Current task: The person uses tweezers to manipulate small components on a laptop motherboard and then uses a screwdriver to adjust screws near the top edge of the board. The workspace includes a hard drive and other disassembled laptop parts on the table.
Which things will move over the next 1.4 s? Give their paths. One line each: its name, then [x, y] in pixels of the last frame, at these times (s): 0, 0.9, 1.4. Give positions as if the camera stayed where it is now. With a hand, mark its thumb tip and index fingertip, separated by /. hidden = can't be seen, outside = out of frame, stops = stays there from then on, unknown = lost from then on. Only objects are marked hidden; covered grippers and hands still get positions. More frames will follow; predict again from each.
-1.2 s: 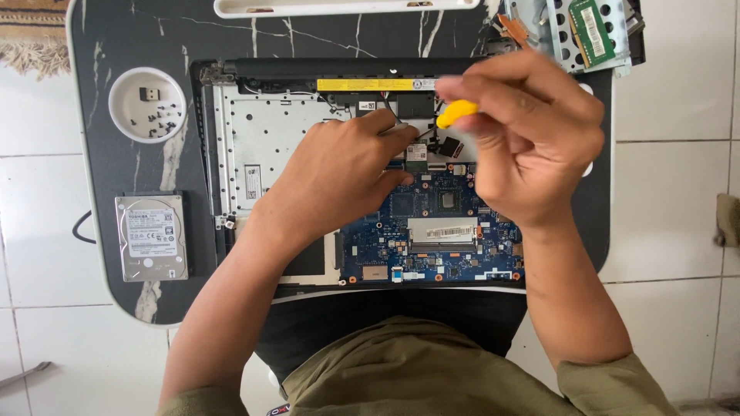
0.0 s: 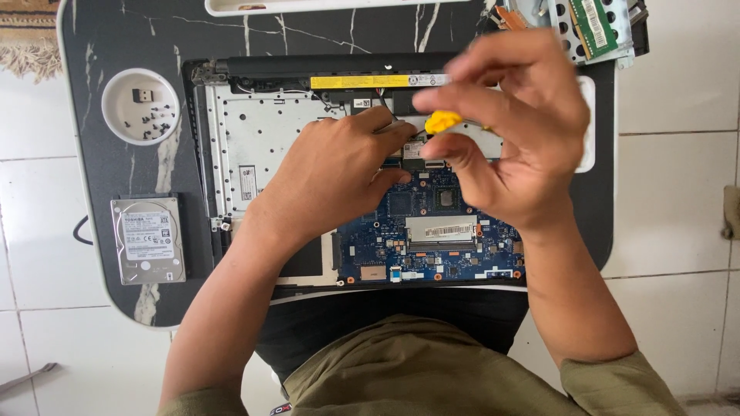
right hand: [426, 144]/[422, 93] [455, 136]/[440, 85] [459, 105]/[440, 88]

